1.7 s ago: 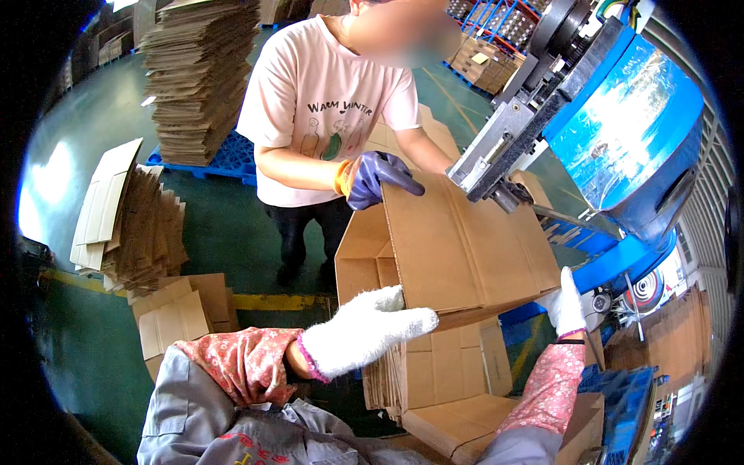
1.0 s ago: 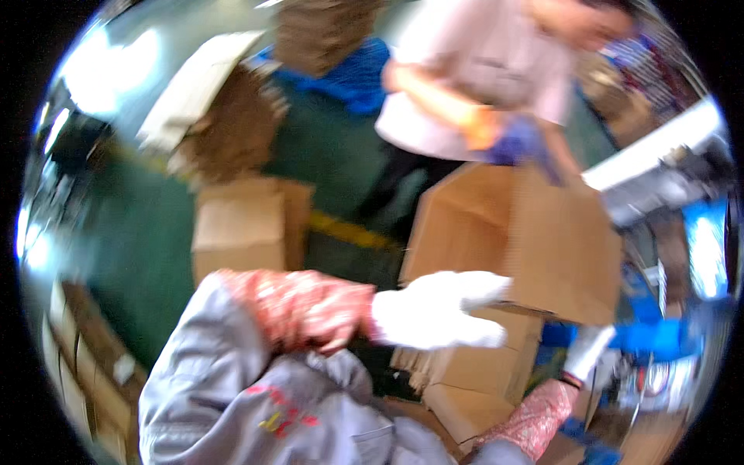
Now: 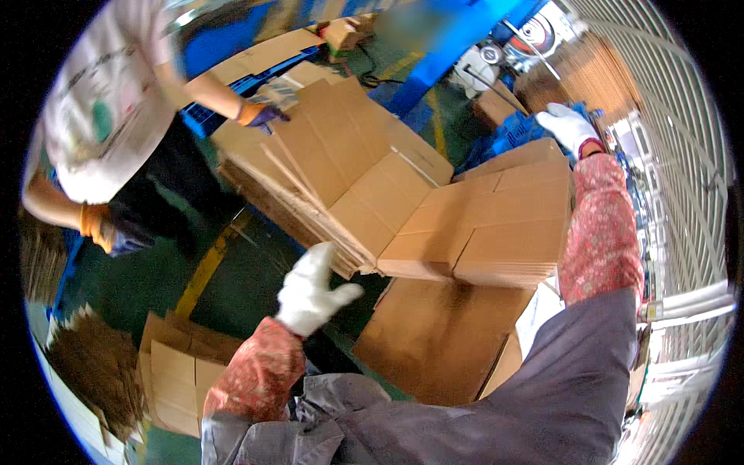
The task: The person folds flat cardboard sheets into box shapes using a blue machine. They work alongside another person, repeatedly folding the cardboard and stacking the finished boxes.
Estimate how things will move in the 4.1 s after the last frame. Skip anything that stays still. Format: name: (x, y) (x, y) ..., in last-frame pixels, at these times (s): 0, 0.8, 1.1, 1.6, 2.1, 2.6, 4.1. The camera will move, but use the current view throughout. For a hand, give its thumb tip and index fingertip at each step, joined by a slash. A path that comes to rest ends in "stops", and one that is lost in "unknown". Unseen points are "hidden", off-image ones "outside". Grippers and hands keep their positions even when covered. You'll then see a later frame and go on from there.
brown cardboard box: (401, 215) (246, 207) (215, 218) (306, 129) (275, 97) (274, 97) (216, 158)
left hand: (355, 290)/(329, 247) (234, 265)/(241, 248) (185, 305)/(191, 273) (97, 155)/(150, 137) (174, 299)/(172, 229) (183, 305)/(184, 236) (195, 420)/(98, 354)
right hand: (537, 114)/(549, 105) (414, 120)/(411, 125) (306, 145)/(314, 143) (447, 24)/(436, 21) outside/(379, 3) (458, 25)/(409, 40) (398, 84)/(373, 78)

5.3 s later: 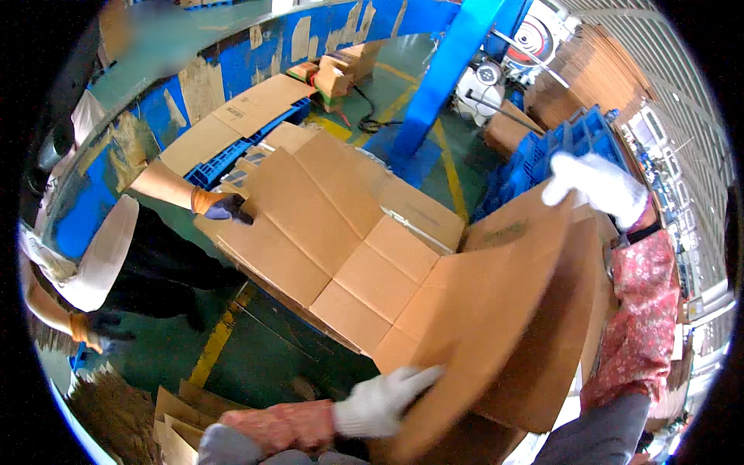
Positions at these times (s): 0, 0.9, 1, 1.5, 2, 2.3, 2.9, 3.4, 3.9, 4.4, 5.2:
brown cardboard box: (186, 436) (186, 436) (186, 436) (186, 436) (186, 436) outside outside outside outside hidden hidden
brown cardboard box: (395, 285) (204, 310) (198, 310) (198, 244) (223, 215) (251, 213) (263, 222) (250, 199) (236, 202) (189, 368) (198, 441)
left hand: (419, 426)/(434, 371) (126, 463)/(140, 439) unknown
right hand: (554, 167)/(545, 191) (256, 262)/(283, 230) (252, 245)/(271, 232) (259, 82)/(279, 90) (232, 52)/(238, 57) (199, 287)/(207, 271) (246, 265)/(254, 236) (407, 85)/(376, 100) (366, 111)/(330, 118) (224, 403)/(218, 391) (585, 236)/(603, 213)

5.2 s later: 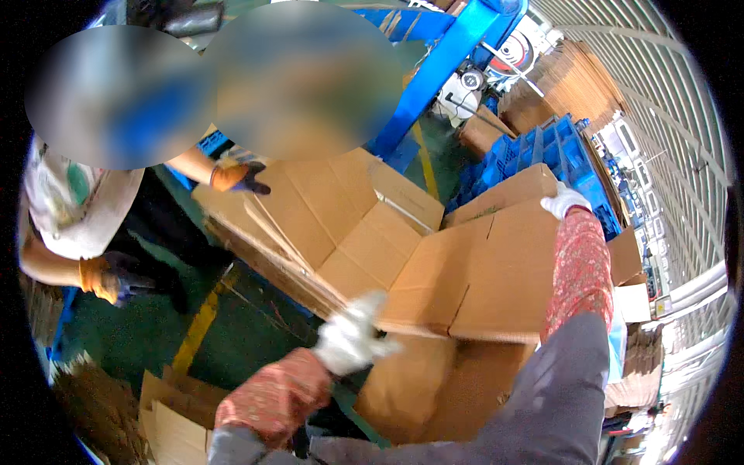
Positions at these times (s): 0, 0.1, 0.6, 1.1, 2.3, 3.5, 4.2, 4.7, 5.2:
brown cardboard box: (407, 250) (407, 251) (349, 247) (235, 251) (248, 148) (244, 148) (240, 147) (215, 161) (159, 375)
left hand: (393, 348)/(376, 300) (446, 359)/(441, 305) (407, 356)/(393, 317) (214, 370)/(222, 356) (158, 419)/(136, 363) (166, 398)/(154, 335) (182, 410)/(171, 335) (174, 441)/(139, 368) unknown
right hand: (545, 201)/(560, 186) (542, 201)/(556, 188) (513, 136)/(521, 145) (507, 98)/(494, 85) (314, 18)/(347, 30) (382, 56)/(363, 64) (393, 51)/(375, 60) (383, 46)/(342, 62) (189, 383)/(188, 362)

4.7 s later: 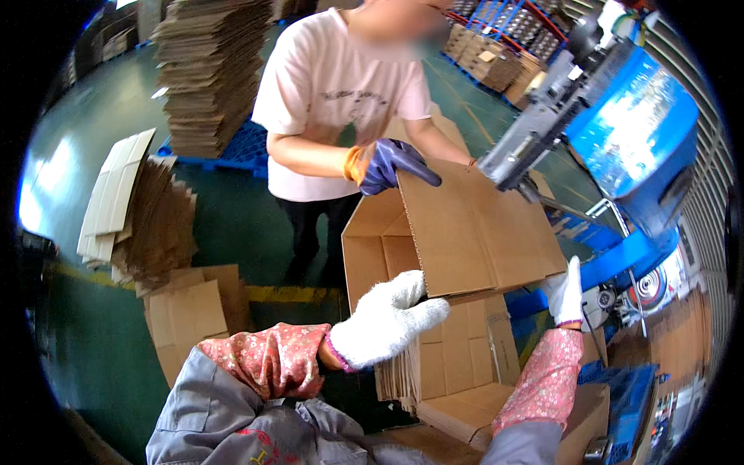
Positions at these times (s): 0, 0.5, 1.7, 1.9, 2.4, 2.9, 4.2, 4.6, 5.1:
brown cardboard box: (459, 238) (264, 279) (203, 301) stops
brown cardboard box: (459, 386) hidden (483, 339) (433, 285) (415, 257) (498, 249) (485, 249) (482, 249) (416, 260)
left hand: (446, 312)/(447, 281) (181, 313)/(150, 291) (441, 406)/(463, 392) (398, 344)/(400, 332) (361, 287)/(361, 283) (464, 256)/(466, 258) (475, 316)/(462, 287) (476, 328)/(450, 287) (436, 346)/(410, 288)
right hand: (580, 261)/(559, 253) (346, 311)/(352, 303) (560, 369)/(569, 385) (546, 332)/(534, 339) (482, 295)/(482, 291) (584, 273)/(577, 271) (587, 278)/(565, 267) (585, 281)/(566, 271) (564, 289)/(550, 273)

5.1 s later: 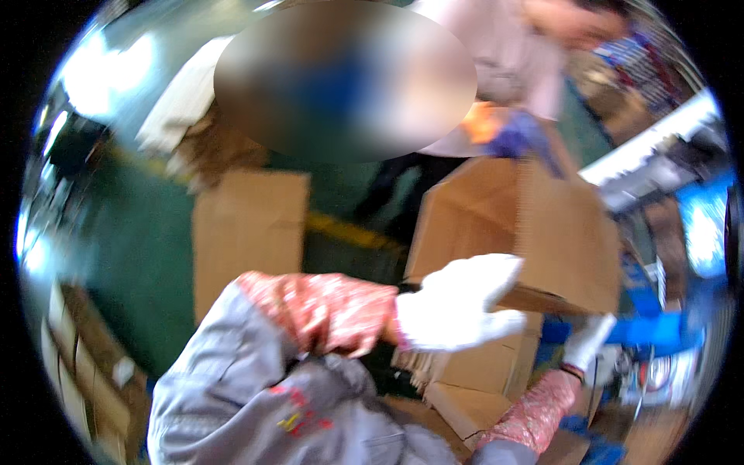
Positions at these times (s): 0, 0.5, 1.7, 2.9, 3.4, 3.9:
brown cardboard box: (523, 238) (274, 238) (245, 212) stops
brown cardboard box: (479, 384) hidden (475, 362) (484, 296) (484, 255) (530, 277)
left hand: (521, 329)/(512, 263) (227, 240)/(203, 214) (476, 404)/(486, 397) (439, 287)/(431, 297) (465, 295)/(463, 295) (531, 299)/(516, 299)
right hand: (614, 323)/(606, 303) (356, 279)/(373, 267) (569, 392)/(573, 403) (511, 365)/(511, 368) (565, 304)/(569, 301) (622, 307)/(624, 300)

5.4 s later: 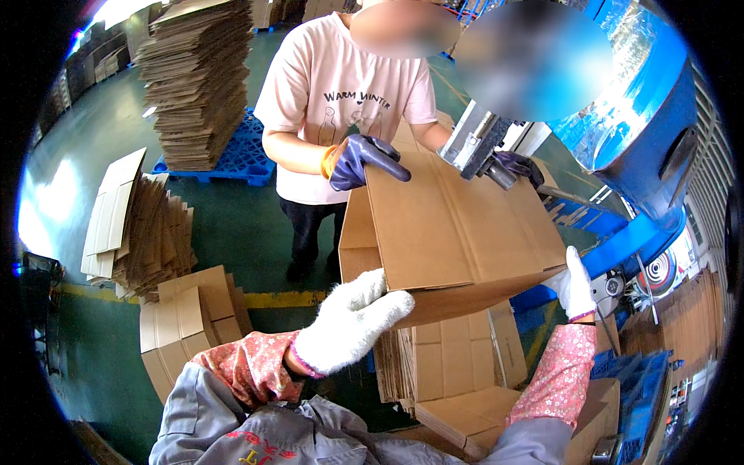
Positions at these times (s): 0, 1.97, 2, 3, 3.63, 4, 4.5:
brown cardboard box: (448, 232) (202, 321) stops
brown cardboard box: (459, 389) hidden hidden (439, 325) (417, 258) (458, 236) (437, 226)
left hand: (407, 301)/(411, 277) (234, 398)/(220, 384) (242, 398)/(228, 384) (461, 399)/(463, 397) (360, 291)/(369, 267) (394, 222)/(403, 205) (384, 320)/(384, 263)
right hand: (573, 248)/(550, 244) (292, 355)/(304, 338) (306, 356)/(316, 340) (566, 352)/(570, 367) (507, 290)/(502, 284) (570, 257)/(565, 252) (552, 220)/(544, 229)

